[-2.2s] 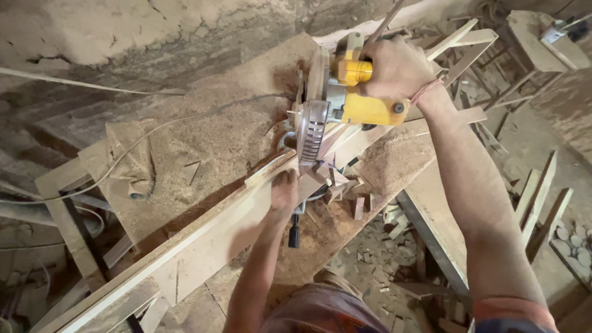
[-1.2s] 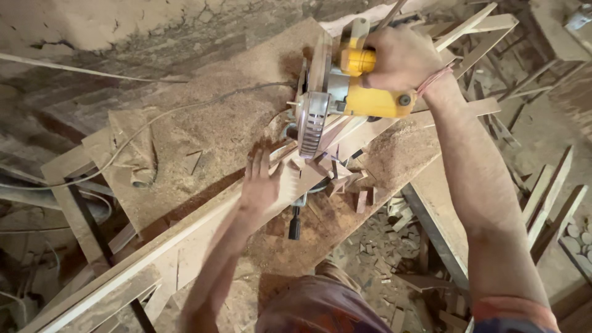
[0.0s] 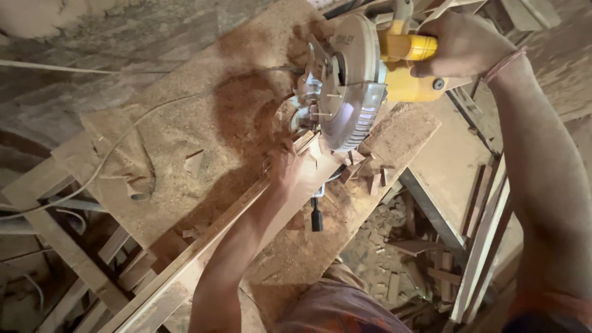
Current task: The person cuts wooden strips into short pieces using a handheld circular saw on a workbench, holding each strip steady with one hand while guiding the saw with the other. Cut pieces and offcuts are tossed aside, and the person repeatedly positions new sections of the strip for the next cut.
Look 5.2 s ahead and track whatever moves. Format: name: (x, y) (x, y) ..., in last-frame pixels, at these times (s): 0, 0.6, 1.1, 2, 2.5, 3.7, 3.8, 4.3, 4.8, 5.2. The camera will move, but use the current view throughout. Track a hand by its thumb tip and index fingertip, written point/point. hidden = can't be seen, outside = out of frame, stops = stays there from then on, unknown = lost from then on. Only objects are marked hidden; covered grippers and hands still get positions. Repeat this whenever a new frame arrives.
yellow miter saw: (377, 79) (376, 79) (374, 80) (378, 79) (370, 110) (376, 134) (375, 134) (374, 134) (384, 111) (390, 64)
left hand: (309, 170)/(328, 156) (309, 179)/(317, 157) (302, 176)/(317, 157) (295, 161)/(312, 144) (300, 162)/(311, 147) (303, 167)/(305, 153) (298, 162)/(302, 147) (301, 165)/(304, 151) (305, 161)/(311, 139) (322, 168)/(317, 151)
right hand: (418, 74)/(421, 46) (414, 77)/(413, 48) (411, 74)/(410, 46) (418, 80)/(407, 46) (402, 131)/(400, 107) (394, 173)/(403, 167) (390, 176)/(400, 168) (392, 179)/(398, 172) (430, 138)/(432, 113) (437, 52)/(437, 16)

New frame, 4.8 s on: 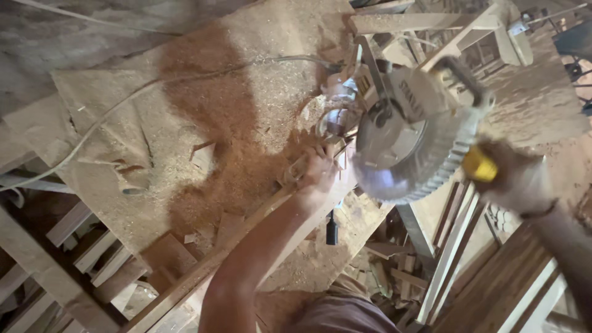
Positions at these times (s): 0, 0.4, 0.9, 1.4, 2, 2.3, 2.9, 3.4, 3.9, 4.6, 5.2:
yellow miter saw: (426, 131) (456, 88) (452, 90) (456, 94) stops
short pale wood piece: (339, 154) (334, 154) (329, 171) (310, 199) hidden hidden hidden hidden hidden hidden hidden
handful of wooden wedge offcuts: (388, 192) (388, 192) (388, 192) (388, 192) (380, 194) (376, 188) (369, 192) (375, 183) (339, 259) outside hidden
left hand: (324, 167)/(333, 144) (342, 178)/(337, 158) (337, 178)/(319, 169) (309, 209)/(304, 199) (330, 225)/(318, 219) (359, 196)/(341, 177) (354, 193)/(347, 172) (371, 198)/(358, 177) (345, 266)/(326, 262) outside (329, 272)/(317, 263)
right hand: (470, 169)/(480, 145) (509, 87)/(520, 50) (488, 72)/(492, 39) (580, 76)/outside (360, 201)/(367, 180) (369, 193)/(371, 169) (366, 188)/(358, 172) (377, 194)/(370, 178) (353, 278)/(332, 259) outside (346, 250)/(336, 238)

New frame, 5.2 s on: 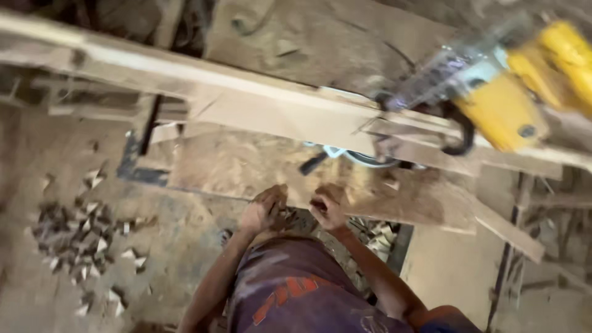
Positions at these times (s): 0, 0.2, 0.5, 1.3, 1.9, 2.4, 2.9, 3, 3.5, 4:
handful of triangular wood offcuts: (384, 146) (384, 146) (381, 148) (371, 150) (236, 224) hidden hidden hidden hidden hidden
left hand: (281, 206)/(281, 194) (302, 214)/(303, 206) (333, 173)/(335, 165) (362, 151)/(364, 137) (239, 219)/(237, 205) (120, 261)/(107, 263) (233, 246)/(230, 233) (242, 239)/(239, 224) (266, 272)/(261, 257) (271, 278)/(269, 265)
right hand: (308, 204)/(310, 195) (348, 183)/(360, 173) (365, 143)/(393, 130) (365, 157)/(375, 128) (237, 239)/(244, 204) (261, 263)/(269, 238) (332, 323)/(341, 329) (347, 331)/outside outside (402, 319)/(402, 330)

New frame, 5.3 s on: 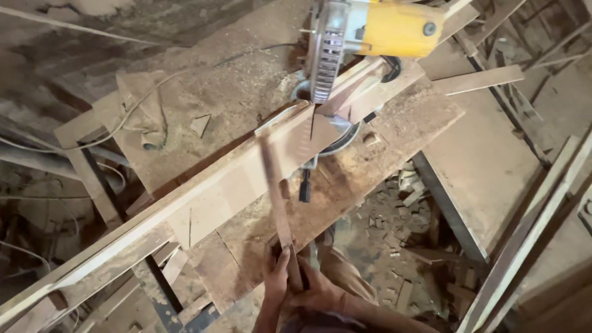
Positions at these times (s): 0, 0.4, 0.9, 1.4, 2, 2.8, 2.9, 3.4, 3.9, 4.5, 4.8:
yellow miter saw: (370, 30) (370, 30) (370, 30) (370, 30) (370, 30) (367, 26) (366, 32) (347, 76) (347, 92) (345, 102) (345, 66)
reddish-brown wooden strip: (280, 211) (266, 239) (228, 282) (159, 329) (254, 170) (256, 161) (256, 160) (255, 166) stops
left hand: (289, 250)/(282, 235) (289, 252)/(275, 215) (232, 285)/(220, 273) (173, 327)/(157, 321) (261, 179)/(255, 160) (262, 166)/(249, 158) (261, 167)/(248, 160) (261, 166)/(249, 161) (261, 168)/(249, 159) (260, 167)/(247, 159) (271, 169)/(252, 159)
right hand: (292, 300)/(292, 255) (326, 234)/(311, 216) (283, 159)/(297, 133) (188, 281)/(170, 273) (401, 204)/(406, 190) (408, 7)/outside (393, 11)/outside (376, 99)/(367, 82) (360, 134)/(360, 121) (353, 144)/(352, 133) (367, 79)/(370, 60)

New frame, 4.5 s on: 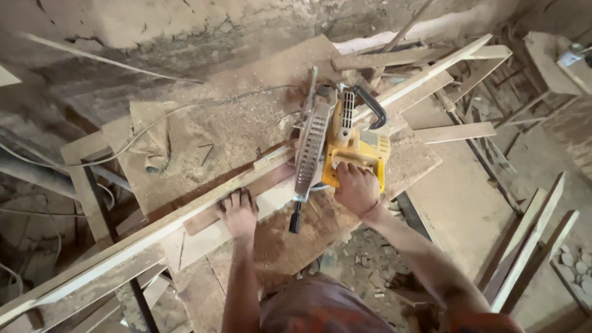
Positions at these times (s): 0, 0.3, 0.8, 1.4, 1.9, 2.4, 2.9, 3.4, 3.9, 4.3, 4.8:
yellow miter saw: (337, 143) (337, 114) (344, 87) (344, 91) (344, 91) (346, 91) (349, 91) (339, 128) (336, 140) (336, 140) (336, 107)
reddish-brown wooden strip: (248, 194) (249, 193) (250, 191) (270, 209) (254, 191) (265, 181) (267, 182) (260, 188) stops
left hand: (255, 196)/(243, 188) (265, 199)/(248, 188) (233, 205)/(199, 205) (238, 261)/(224, 242) (233, 228)/(207, 215) (235, 200)/(217, 199) (239, 200)/(223, 196) (240, 203)/(224, 197) (240, 202)/(224, 197) (239, 203)/(224, 197) (253, 209)/(230, 202)
right hand: (342, 182)/(342, 171) (357, 127)/(359, 112) (368, 75)/(381, 54) (366, 77)/(369, 49) (367, 79)/(372, 53) (369, 84)/(366, 64) (360, 83)/(365, 67) (355, 152)/(350, 139) (337, 170)/(342, 157) (337, 174)/(338, 162) (352, 113)/(364, 103)

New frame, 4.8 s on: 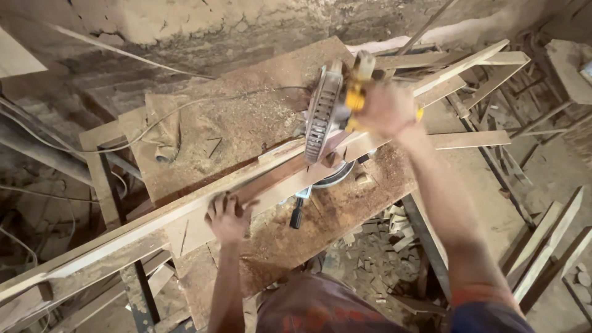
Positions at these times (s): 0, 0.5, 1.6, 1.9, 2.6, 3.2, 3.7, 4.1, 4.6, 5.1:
yellow miter saw: (342, 106) (353, 92) (352, 94) (349, 100) (342, 133) (340, 140) (346, 105) (351, 92) stops
reddish-brown wooden strip: (264, 182) (296, 199) (278, 173) (276, 173) (272, 177) (266, 178) (273, 182) (293, 210) (273, 181) (277, 170)
left hand: (256, 202)/(234, 194) (269, 240)/(265, 225) (247, 187)/(228, 182) (251, 188)/(234, 183) (250, 195)/(235, 187) (250, 197)/(235, 186) (262, 208)/(242, 191) (279, 245)/(267, 235) (252, 208)/(225, 193) (250, 192)/(235, 185)
right hand: (356, 111)/(369, 102) (368, 79)/(375, 62) (366, 83)/(372, 62) (362, 96)/(372, 79) (344, 162)/(345, 146) (339, 173)/(339, 159) (363, 106)/(366, 87) (366, 81)/(375, 67) stops

